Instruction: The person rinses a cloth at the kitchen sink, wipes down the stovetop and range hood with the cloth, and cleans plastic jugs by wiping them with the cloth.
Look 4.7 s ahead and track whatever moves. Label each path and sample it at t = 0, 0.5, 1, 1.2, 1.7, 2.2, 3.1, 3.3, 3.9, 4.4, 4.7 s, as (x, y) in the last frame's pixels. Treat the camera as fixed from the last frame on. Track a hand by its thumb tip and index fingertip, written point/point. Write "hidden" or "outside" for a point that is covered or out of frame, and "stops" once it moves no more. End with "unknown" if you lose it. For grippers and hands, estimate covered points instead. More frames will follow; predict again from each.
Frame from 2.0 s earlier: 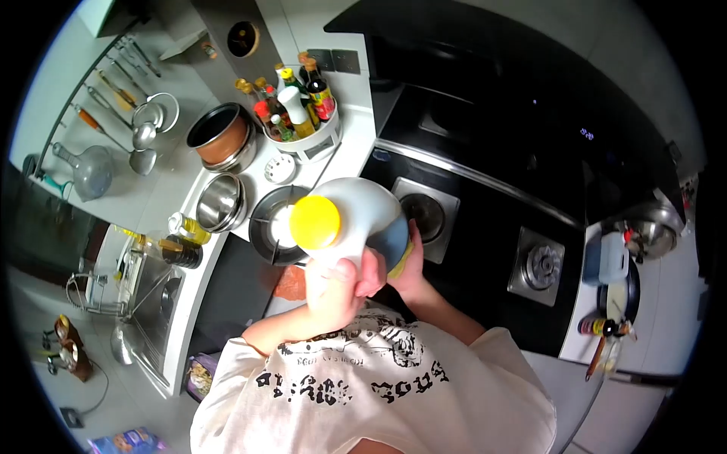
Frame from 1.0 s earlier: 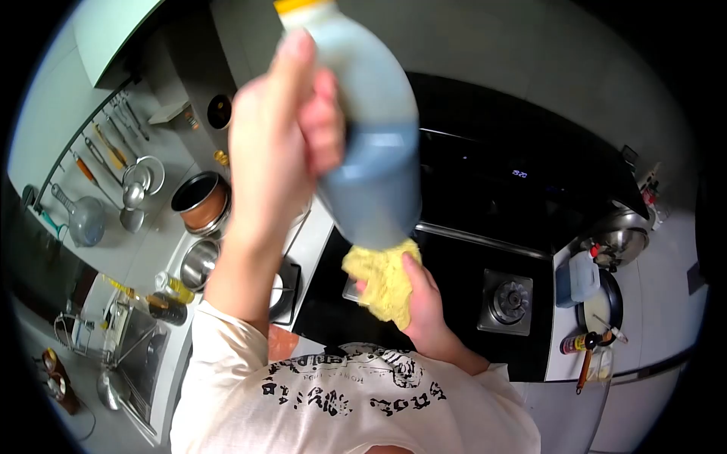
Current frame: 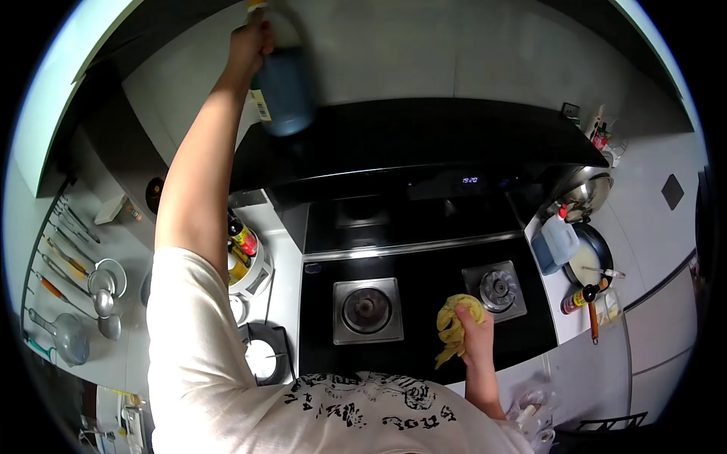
soy sauce jug with red cap: (554, 243) (554, 243) (554, 243) (554, 243) (556, 241) (546, 278) (434, 332) (433, 331) (436, 333) (434, 332) (437, 339)
yellow cleaning cloth: (457, 325) (458, 337) (536, 320) (559, 300) (575, 239) (575, 268) (456, 337) (452, 338) (463, 345) (456, 339) (449, 366)
left hand: (262, 9)/(269, 24) (267, 33)/(258, 27) (446, 288)/(451, 282) (503, 287)/(493, 289) (549, 278)/(548, 267) (541, 283)/(542, 282) (447, 356)/(447, 355) (442, 351)/(443, 349) (444, 350)/(446, 347) (445, 348)/(446, 346) (452, 367)/(462, 360)
right hand: (459, 307)/(456, 303) (466, 323)/(460, 319) (548, 306)/(542, 302) (572, 281)/(568, 279) (569, 242)/(575, 240) (567, 269)/(569, 269) (459, 353)/(454, 334) (462, 360)/(452, 342) (471, 357)/(460, 337) (463, 351)/(452, 331) (455, 390)/(446, 371)

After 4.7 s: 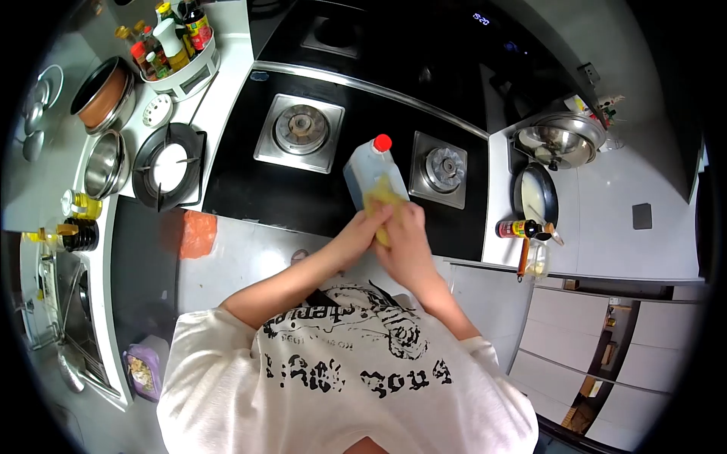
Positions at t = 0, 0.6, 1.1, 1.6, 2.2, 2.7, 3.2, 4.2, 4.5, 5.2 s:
soy sauce jug with red cap: (374, 174) (379, 174) (382, 175) (380, 176) (380, 177) (377, 168) (382, 174) (397, 180) (412, 175) (400, 180)
yellow cleaning cloth: (383, 204) (367, 169) (357, 152) (364, 163) (356, 154) (362, 185) (373, 225) (355, 170) (399, 203) (416, 161)
left hand: (385, 207)/(397, 207) (364, 187)/(374, 161) (358, 173)/(366, 145) (369, 181)/(380, 162) (351, 167)/(363, 145) (382, 213)/(395, 197) (373, 244)/(388, 217) (375, 149)/(379, 140) (398, 204)/(405, 190) (411, 192)/(409, 188)
right hand: (381, 239)/(379, 206) (393, 186)/(401, 164) (394, 185)/(402, 162) (394, 186)/(400, 161) (394, 187)/(401, 162) (399, 187)/(402, 164) (399, 187)/(411, 165) (403, 207)/(416, 187) (402, 240)/(426, 211) (413, 167)/(410, 157)

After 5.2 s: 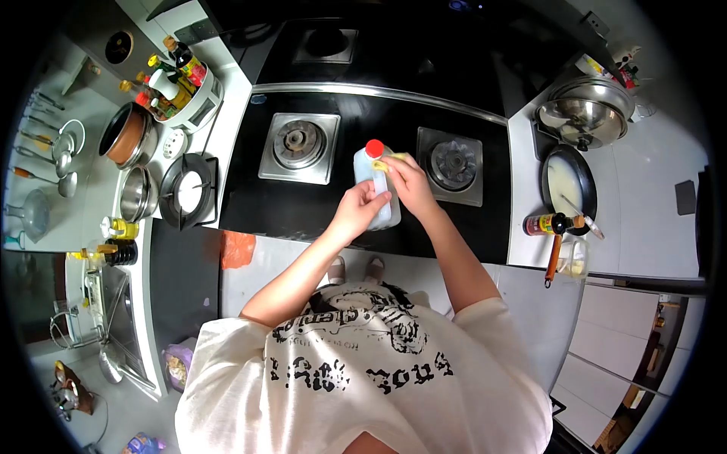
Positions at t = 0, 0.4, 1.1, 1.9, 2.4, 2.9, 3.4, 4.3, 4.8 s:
soy sauce jug with red cap: (376, 185) (375, 184) (375, 187) (374, 190) (373, 190) (364, 191) (363, 195) (360, 197) (339, 168)
yellow cleaning cloth: (391, 162) (388, 168) (387, 166) (385, 185) (390, 184) (388, 220) (384, 191) (382, 191) (368, 227)
left hand: (387, 196)/(389, 191) (385, 193)/(386, 189) (381, 192)/(382, 193) (355, 177)/(376, 184) (373, 183)/(355, 168) (363, 191)/(351, 175) (356, 201)/(357, 199) (325, 218)/(335, 208) (290, 177)/(293, 170)
right hand: (389, 169)/(383, 158) (391, 170)/(388, 160) (389, 177)/(383, 165) (384, 195)/(375, 182) (385, 201)/(394, 179) (386, 237)/(391, 216) (377, 181)/(376, 164) (390, 161)/(372, 163) (384, 197)/(361, 192)

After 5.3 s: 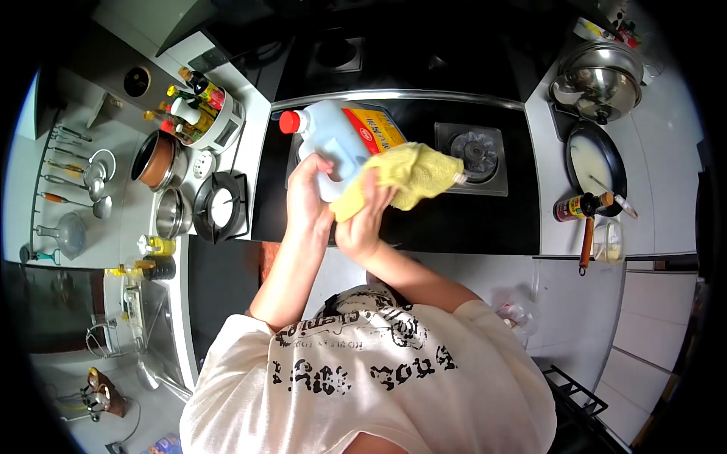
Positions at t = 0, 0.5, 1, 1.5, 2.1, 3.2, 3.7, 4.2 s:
soy sauce jug with red cap: (348, 145) (340, 156) (335, 233) (335, 282) (331, 271) (323, 283) (346, 234) (375, 212)
yellow cleaning cloth: (404, 176) (410, 175) (380, 159) (394, 231) (385, 213) (397, 247) (402, 198) (399, 181)
left hand: (327, 161)/(328, 156) (298, 201)/(302, 201) (323, 245)/(331, 246) (317, 288)/(327, 283) (331, 287)/(345, 282) (306, 291)/(320, 282) (348, 253)/(358, 243) (383, 228)/(382, 223)
right hand: (340, 204)/(366, 167) (416, 153)/(411, 133) (369, 184)/(348, 115) (396, 241)/(365, 203) (399, 218)/(362, 158) (389, 236)/(352, 210) (403, 190)/(389, 152) (382, 190)/(384, 164)

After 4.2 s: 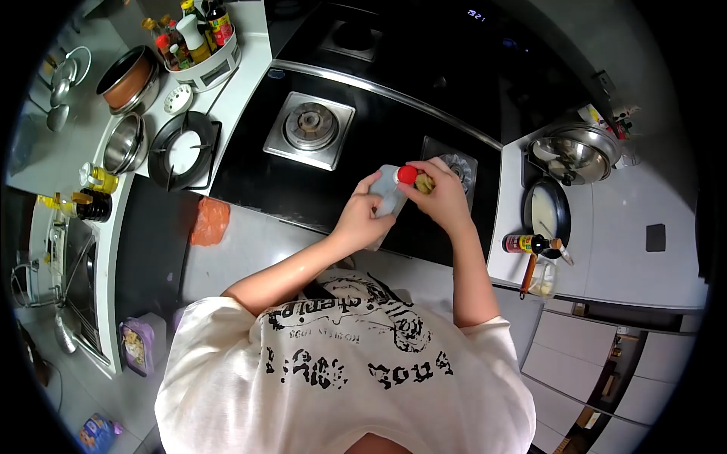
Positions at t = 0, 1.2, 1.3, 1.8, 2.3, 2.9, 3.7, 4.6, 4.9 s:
yellow cleaning cloth: (423, 182) (411, 201) (412, 183) (398, 180) (383, 177) (410, 189) (416, 202) (394, 183) (395, 186)
right hand: (405, 185)/(412, 162) (404, 191)/(412, 172) (400, 188)/(408, 168) (387, 185)/(405, 176) (388, 191)/(381, 176) (418, 171)/(407, 171) (419, 199)/(416, 188) (400, 178)/(386, 167) (391, 189)/(386, 172)

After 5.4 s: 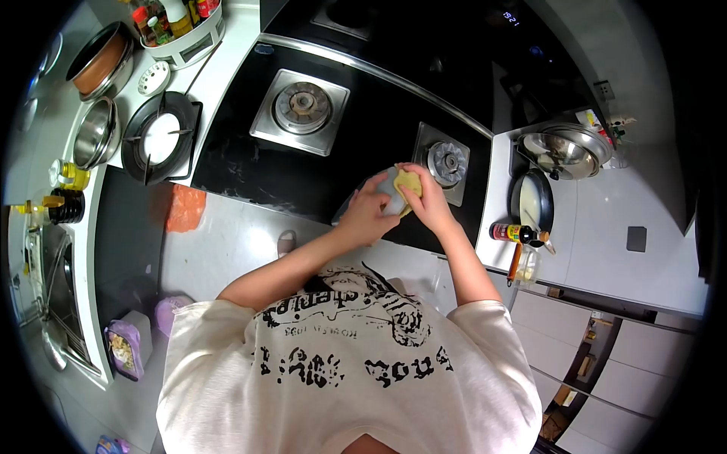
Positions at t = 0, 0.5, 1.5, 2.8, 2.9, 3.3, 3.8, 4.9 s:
soy sauce jug with red cap: (379, 197) (385, 199) (382, 194) (387, 189) (408, 197) (459, 246) (483, 259) (497, 272)
yellow cleaning cloth: (408, 185) (421, 186) (428, 202) (449, 222) (508, 219) (520, 204) (533, 223) (547, 256)
left hand: (395, 219)/(383, 218) (389, 219)/(385, 212) (385, 207)/(386, 199) (327, 201)/(340, 193) (341, 216)/(358, 206) (410, 282)/(412, 262) (440, 318)/(463, 301) (486, 324)/(486, 312)
right hand: (403, 185)/(406, 168) (430, 176)/(415, 168) (444, 186)/(440, 173) (484, 218)/(471, 200) (539, 233)/(533, 203) (523, 220)/(510, 187) (520, 257)/(524, 219) (522, 287)/(557, 258)

